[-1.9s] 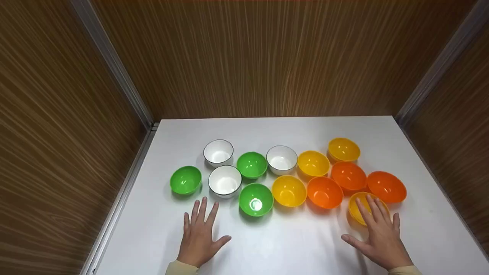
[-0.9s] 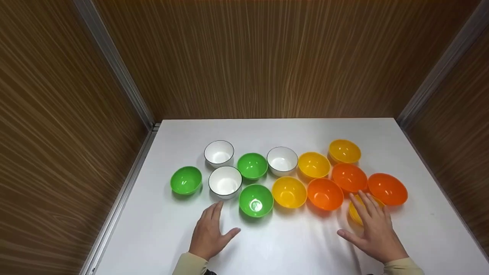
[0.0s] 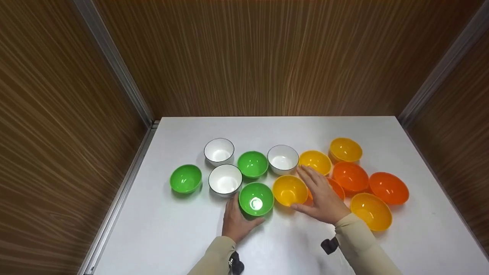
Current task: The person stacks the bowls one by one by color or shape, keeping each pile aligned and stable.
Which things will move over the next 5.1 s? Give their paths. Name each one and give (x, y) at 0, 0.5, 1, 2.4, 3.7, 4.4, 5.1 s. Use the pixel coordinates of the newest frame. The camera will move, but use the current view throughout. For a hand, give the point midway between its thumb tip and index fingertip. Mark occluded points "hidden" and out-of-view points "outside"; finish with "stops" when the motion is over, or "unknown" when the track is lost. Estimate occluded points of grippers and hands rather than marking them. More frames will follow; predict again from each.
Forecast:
green plastic bowl: (256, 199) (256, 199) (256, 199) (256, 199) (256, 199) (256, 201) (252, 211)
green plastic bowl: (253, 165) (253, 165) (253, 165) (251, 164) (250, 158) (251, 168) (257, 191)
right hand: (298, 185) (284, 165) (276, 162) (260, 163) (258, 157) (261, 167) (267, 188)

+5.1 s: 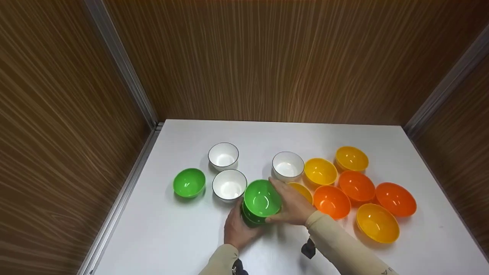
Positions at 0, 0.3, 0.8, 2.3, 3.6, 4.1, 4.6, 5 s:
left hand: (257, 208) (257, 209) (256, 208) (257, 208) (253, 211) (222, 192) (189, 183) (188, 181)

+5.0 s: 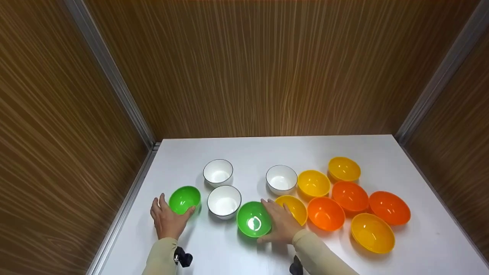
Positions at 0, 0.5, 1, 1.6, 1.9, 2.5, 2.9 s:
green plastic bowl: (185, 200) (185, 200) (185, 201) (183, 203) (183, 201) (205, 193) (232, 201)
left hand: (183, 199) (186, 203) (187, 202) (186, 205) (185, 203) (207, 197) (229, 203)

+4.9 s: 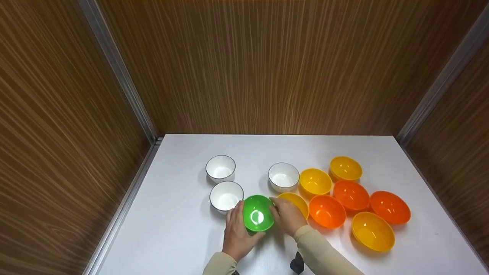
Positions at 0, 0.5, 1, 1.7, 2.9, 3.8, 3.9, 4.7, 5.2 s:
green plastic bowl: (258, 213) (259, 213) (258, 214) (257, 212) (257, 200) stops
yellow plastic bowl: (295, 205) (295, 205) (295, 205) (295, 205) (289, 204) (291, 205) (291, 205) (288, 224) (282, 233)
left hand: (258, 214) (258, 214) (257, 215) (254, 217) (255, 210) (272, 232) (273, 232) (278, 235) (280, 234)
right hand: (273, 200) (273, 202) (272, 205) (268, 212) (289, 200) (299, 205) (299, 205) (298, 222) (291, 232)

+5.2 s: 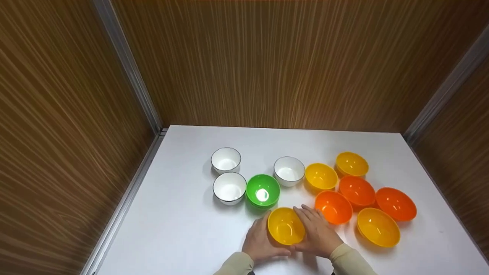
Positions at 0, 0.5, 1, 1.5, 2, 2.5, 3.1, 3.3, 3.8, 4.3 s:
yellow plastic bowl: (378, 227) (378, 227) (378, 227) (376, 226) (375, 228) (374, 228) (375, 228) (375, 228) (376, 226) (369, 213)
right hand: (296, 225) (295, 228) (338, 213) (383, 220) (382, 225) (379, 226) (380, 228) (381, 227) (382, 226) (374, 213)

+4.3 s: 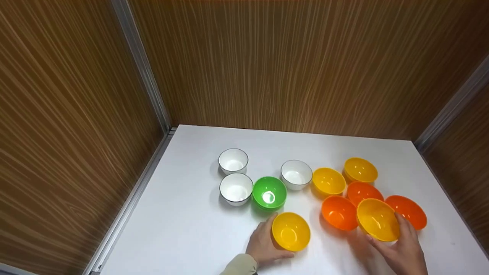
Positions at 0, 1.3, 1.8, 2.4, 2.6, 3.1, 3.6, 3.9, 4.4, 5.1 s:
yellow plastic bowl: (291, 231) (290, 233) (289, 236) (287, 242) (287, 244) (289, 249) hidden hidden hidden hidden
yellow plastic bowl: (378, 220) (309, 205) (302, 211) (296, 221) (295, 224) (292, 229) stops
right hand: (383, 221) (315, 206) (308, 211) (302, 221) (301, 223) (299, 228) (300, 229) (300, 229) (299, 229) (309, 214)

